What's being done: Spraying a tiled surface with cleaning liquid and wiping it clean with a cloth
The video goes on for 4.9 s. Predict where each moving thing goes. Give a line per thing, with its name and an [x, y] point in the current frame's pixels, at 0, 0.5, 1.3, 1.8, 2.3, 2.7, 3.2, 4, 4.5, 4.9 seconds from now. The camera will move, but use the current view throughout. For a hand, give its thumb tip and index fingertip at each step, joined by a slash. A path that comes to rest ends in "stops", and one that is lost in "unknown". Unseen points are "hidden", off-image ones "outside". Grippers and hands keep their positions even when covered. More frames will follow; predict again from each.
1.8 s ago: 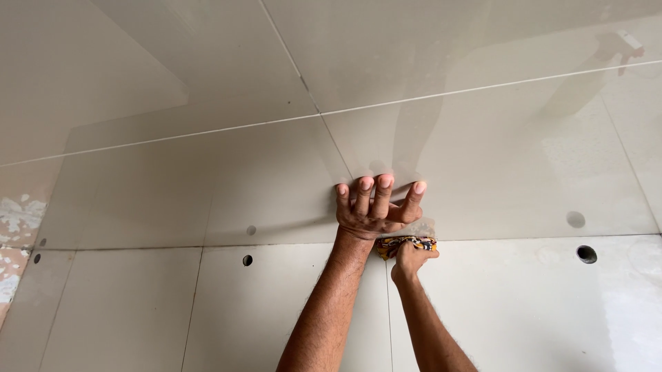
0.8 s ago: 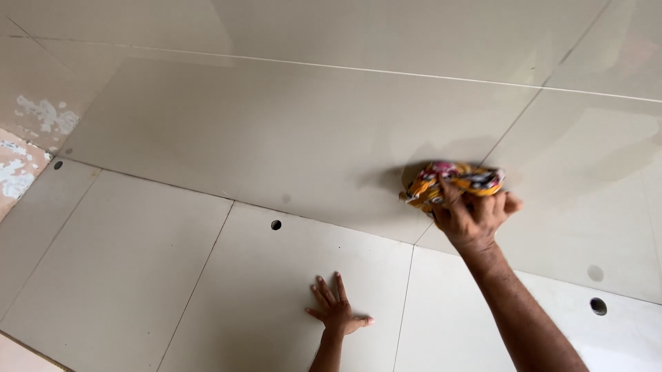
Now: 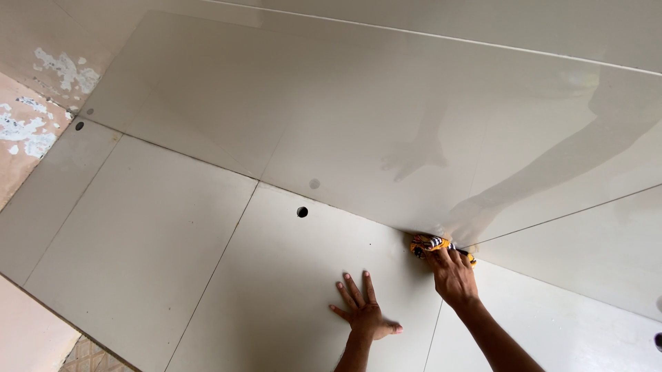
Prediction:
orange patterned cloth: [439, 248] [426, 242] [437, 254] [432, 253] [432, 252] [425, 250] [434, 242] [379, 231] [269, 195] [363, 225]
left hand: [400, 332]/[361, 273] [400, 331]/[359, 273] [398, 332]/[358, 274] [402, 330]/[362, 271] [404, 331]/[363, 273] [396, 333]/[358, 276] [270, 269]/[239, 229] [260, 275]/[237, 230] [269, 277]/[240, 231] [258, 275]/[236, 230]
right hand: [444, 264]/[429, 250] [419, 240]/[441, 246] [459, 251]/[479, 270] [420, 261]/[464, 256] [448, 271]/[453, 264] [432, 241]/[439, 246] [441, 241]/[458, 248] [397, 232]/[400, 241] [268, 190]/[264, 195] [368, 221]/[375, 228]

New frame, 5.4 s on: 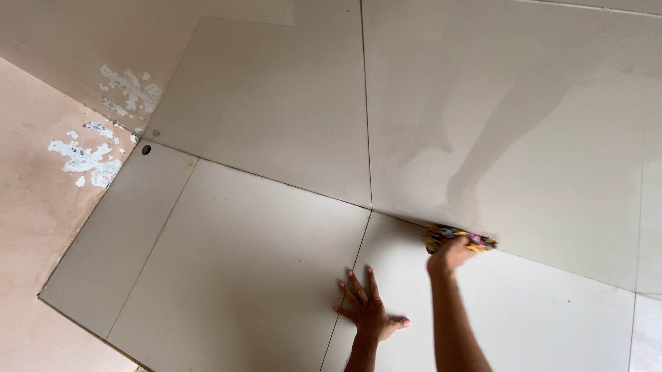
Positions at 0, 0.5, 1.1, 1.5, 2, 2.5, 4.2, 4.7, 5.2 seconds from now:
orange patterned cloth: [458, 240] [409, 212] [382, 212] [392, 203] [431, 229] outside outside outside outside
right hand: [461, 239]/[481, 233] [411, 213]/[409, 195] [381, 213]/[388, 201] [401, 200]/[394, 186] [434, 223]/[430, 208] outside outside outside outside

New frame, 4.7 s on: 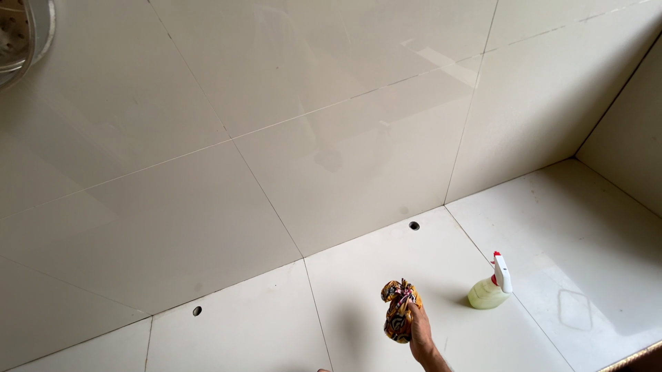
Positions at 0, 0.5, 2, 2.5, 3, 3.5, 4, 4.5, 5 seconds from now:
orange patterned cloth: [400, 310] [396, 277] [419, 110] [433, 120] [435, 118] [419, 128] [461, 168] [428, 189] [442, 198]
right hand: [411, 302]/[405, 299] [398, 277]/[403, 262] [413, 111]/[425, 100] [432, 127]/[439, 115] [424, 124]/[441, 110] [416, 133]/[419, 123] [455, 170]/[457, 169] [427, 189]/[425, 188] [449, 199]/[449, 185]

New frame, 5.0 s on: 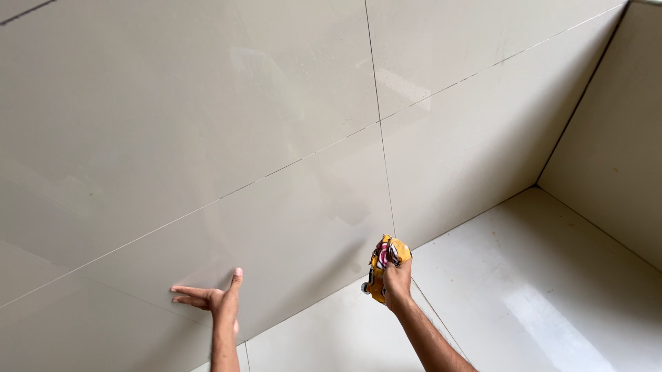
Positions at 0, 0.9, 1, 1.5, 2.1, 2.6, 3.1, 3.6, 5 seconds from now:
orange patterned cloth: [385, 268] [339, 355] [342, 352] [402, 320] [476, 298] [466, 292] [438, 259] [385, 244] [417, 241]
left hand: [236, 267]/[174, 291] [315, 357]/[305, 345] [311, 357]/[302, 347] [376, 312]/[356, 305] [467, 294]/[455, 279] [405, 276]/[399, 266] [339, 216]/[303, 203] [341, 232]/[300, 205] [341, 233]/[298, 206]
right hand: [392, 269]/[394, 249] [368, 332]/[358, 332] [368, 324]/[364, 323] [431, 313]/[417, 283] [470, 291]/[480, 277] [477, 274]/[477, 273] [440, 251]/[441, 239] [377, 254]/[373, 248] [428, 230]/[438, 226]

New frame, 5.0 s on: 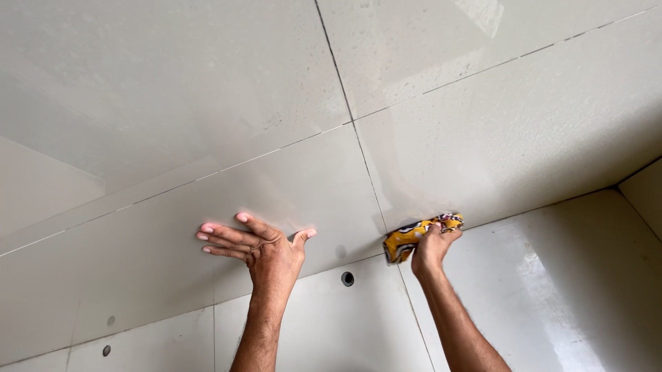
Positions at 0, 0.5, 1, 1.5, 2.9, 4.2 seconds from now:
orange patterned cloth: [419, 236] [422, 236] [484, 222] [392, 254] [407, 251] [383, 226]
left hand: [311, 232]/[238, 209] [316, 230]/[238, 209] [322, 225]/[232, 220] [320, 232]/[229, 221] [318, 231]/[225, 226] [304, 238]/[227, 213]
right hand: [436, 225]/[451, 223] [436, 224]/[448, 229] [501, 217]/[513, 222] [409, 245]/[403, 248] [402, 248]/[418, 242] [384, 211]/[411, 203]

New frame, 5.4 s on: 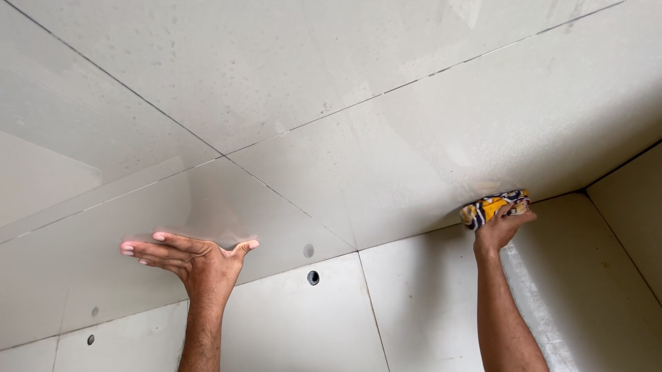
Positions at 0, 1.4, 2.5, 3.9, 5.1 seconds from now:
orange patterned cloth: [493, 209] [441, 237] [491, 221] [432, 278] outside
left hand: [264, 243]/[155, 241] [261, 248]/[151, 242] [251, 248]/[142, 247] [254, 251]/[161, 228] outside
right hand: [538, 220]/[527, 208] [434, 237]/[478, 253] [497, 219]/[498, 214] [429, 292]/[431, 275] outside

